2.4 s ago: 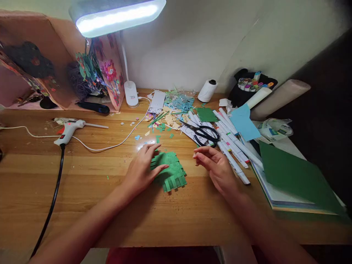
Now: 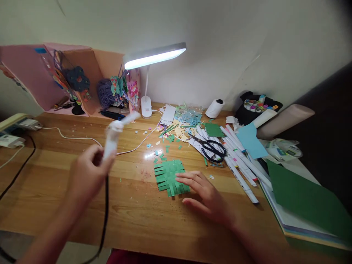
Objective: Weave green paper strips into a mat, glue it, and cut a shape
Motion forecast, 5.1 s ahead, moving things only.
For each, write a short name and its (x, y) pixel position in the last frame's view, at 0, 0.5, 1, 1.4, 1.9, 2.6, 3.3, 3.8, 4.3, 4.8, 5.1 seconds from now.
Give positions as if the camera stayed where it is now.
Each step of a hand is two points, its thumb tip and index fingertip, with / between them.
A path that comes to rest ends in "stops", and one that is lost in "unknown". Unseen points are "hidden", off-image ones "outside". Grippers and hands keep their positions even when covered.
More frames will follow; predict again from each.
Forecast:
green woven paper mat: (171, 177) (171, 177) (171, 177) (171, 177) (171, 177) (171, 177) (177, 179) (178, 164) (177, 162) (175, 160) (174, 161)
white hot glue gun: (113, 136) (208, 178) (219, 173) (220, 171) (217, 170) (219, 172) (218, 172) (221, 173) (207, 174) (197, 184) (196, 182)
left hand: (117, 151)/(109, 159) (177, 196)/(182, 196) (161, 165)/(168, 159) (155, 156)/(161, 145) (154, 163)/(162, 156) (158, 157)/(156, 157) (173, 181)/(170, 163) (174, 160)/(172, 151) (177, 175)/(174, 171) (172, 163)/(170, 166) (172, 164)/(169, 166)
right hand: (184, 200)/(176, 180) (206, 181)/(193, 182) (217, 174)/(203, 174) (218, 173)/(204, 171) (215, 173)/(202, 176) (216, 174)/(205, 185) (214, 172)/(201, 175) (217, 173)/(204, 182) (203, 178)/(196, 195) (193, 189)/(193, 205) (194, 187)/(194, 202)

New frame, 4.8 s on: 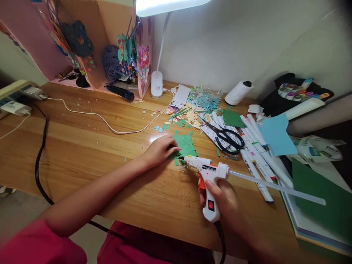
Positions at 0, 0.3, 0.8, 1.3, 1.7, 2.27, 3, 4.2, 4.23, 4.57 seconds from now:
white hot glue gun: (210, 174) (209, 172) (208, 171) (214, 169) (225, 164) (234, 162) (215, 173) (219, 168) (220, 169) (229, 164)
left hand: (180, 149)/(177, 151) (180, 150)/(176, 151) (180, 150)/(177, 151) (181, 151)/(178, 156) (179, 155)/(178, 157) (188, 167)/(182, 155) (183, 150)/(181, 151) (184, 151)/(182, 153) (185, 151)/(182, 153) (187, 153)/(186, 156)
right hand: (203, 178)/(199, 194) (203, 176)/(200, 191) (203, 175)/(202, 190) (210, 171)/(206, 185) (223, 167)/(211, 175) (229, 164)/(217, 172) (209, 177)/(210, 192) (214, 171)/(210, 184) (215, 170)/(210, 183) (224, 168)/(218, 180)

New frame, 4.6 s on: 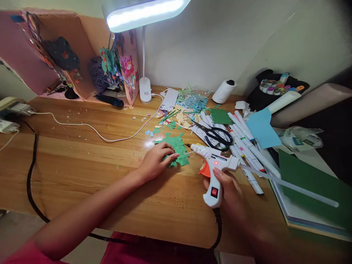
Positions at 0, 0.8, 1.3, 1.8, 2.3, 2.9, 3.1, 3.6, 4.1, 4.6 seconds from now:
green woven paper mat: (177, 149) (175, 145) (175, 143) (179, 149) (179, 149) (179, 149) (179, 148) (178, 147) (179, 147) (176, 159)
white hot glue gun: (216, 162) (233, 160) (230, 161) (214, 167) (206, 167) (206, 167) (207, 166) (216, 164) (226, 162) (231, 164)
left hand: (177, 155)/(177, 158) (185, 161)/(180, 154) (185, 162)/(181, 158) (181, 148)/(180, 150) (180, 148)/(179, 151) (180, 150)/(179, 152) (181, 151)/(179, 153) (186, 156)/(183, 159) (185, 161)/(182, 157) (172, 149)/(169, 139)
right hand: (211, 166)/(207, 178) (226, 164)/(221, 170) (223, 161)/(217, 172) (207, 171)/(210, 187) (200, 172)/(200, 187) (201, 170)/(201, 187) (202, 170)/(198, 181) unknown

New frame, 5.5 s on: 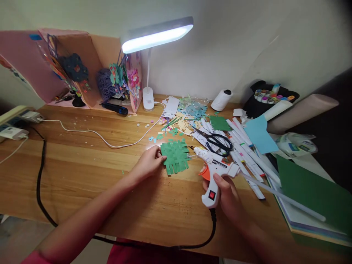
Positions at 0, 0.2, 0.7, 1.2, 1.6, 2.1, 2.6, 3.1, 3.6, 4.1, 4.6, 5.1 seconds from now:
white hot glue gun: (217, 169) (213, 171) (207, 174) (201, 177) (192, 177) (190, 175) (191, 174) (213, 168) (214, 168) (216, 169) (199, 175) (197, 175)
left hand: (166, 156)/(162, 156) (166, 162)/(161, 149) (166, 176)/(167, 162) (163, 159)/(167, 160) (163, 157)/(165, 160) (163, 157)/(164, 160) (163, 158)/(162, 161) (167, 160)/(164, 166) (168, 167)/(165, 163) (172, 165)/(169, 164) (169, 155)/(168, 157) (170, 156)/(168, 158)
right hand: (211, 171)/(206, 184) (207, 174)/(204, 188) (200, 176)/(200, 194) (195, 180)/(194, 195) (188, 179)/(184, 187) (187, 178)/(182, 188) (189, 176)/(184, 187) (210, 169)/(200, 176) (211, 170)/(202, 175) (212, 171)/(203, 175) (195, 178)/(193, 189) (193, 178)/(192, 190)

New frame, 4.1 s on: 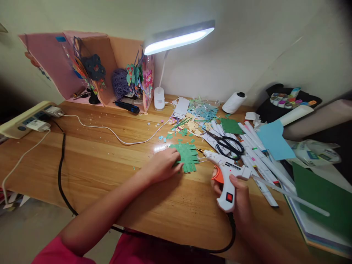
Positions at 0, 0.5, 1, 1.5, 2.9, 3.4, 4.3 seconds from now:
white hot glue gun: (229, 171) (210, 176) (208, 176) (209, 175) (225, 174) (223, 177) (213, 178)
left hand: (182, 164)/(179, 163) (180, 154)/(178, 157) (180, 155)/(178, 158) (180, 156)/(177, 158) (191, 176)/(183, 164) (187, 161)/(185, 163) (185, 153)/(184, 155)
right hand: (225, 173)/(215, 176) (207, 179)/(204, 189) (204, 179)/(202, 191) (205, 177)/(199, 187) (220, 177)/(213, 180) (219, 180)/(218, 196) (209, 180)/(207, 193)

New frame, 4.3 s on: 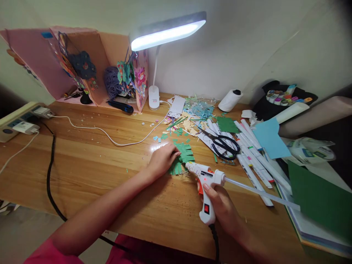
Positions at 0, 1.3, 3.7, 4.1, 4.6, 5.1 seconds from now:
green woven paper mat: (183, 155) (182, 157) (184, 156) (177, 142) (174, 178) (168, 161)
white hot glue gun: (207, 180) (227, 173) (233, 173) (236, 174) stops
left hand: (179, 154)/(178, 156) (183, 162)/(182, 166) (186, 153)/(183, 158) (177, 137)/(177, 140) (159, 173)/(167, 174) (158, 167)/(163, 167)
right hand: (203, 182)/(201, 195) (221, 176)/(218, 186) (228, 176)/(222, 187) (230, 175)/(232, 192) (230, 176)/(228, 190) (230, 174)/(226, 189)

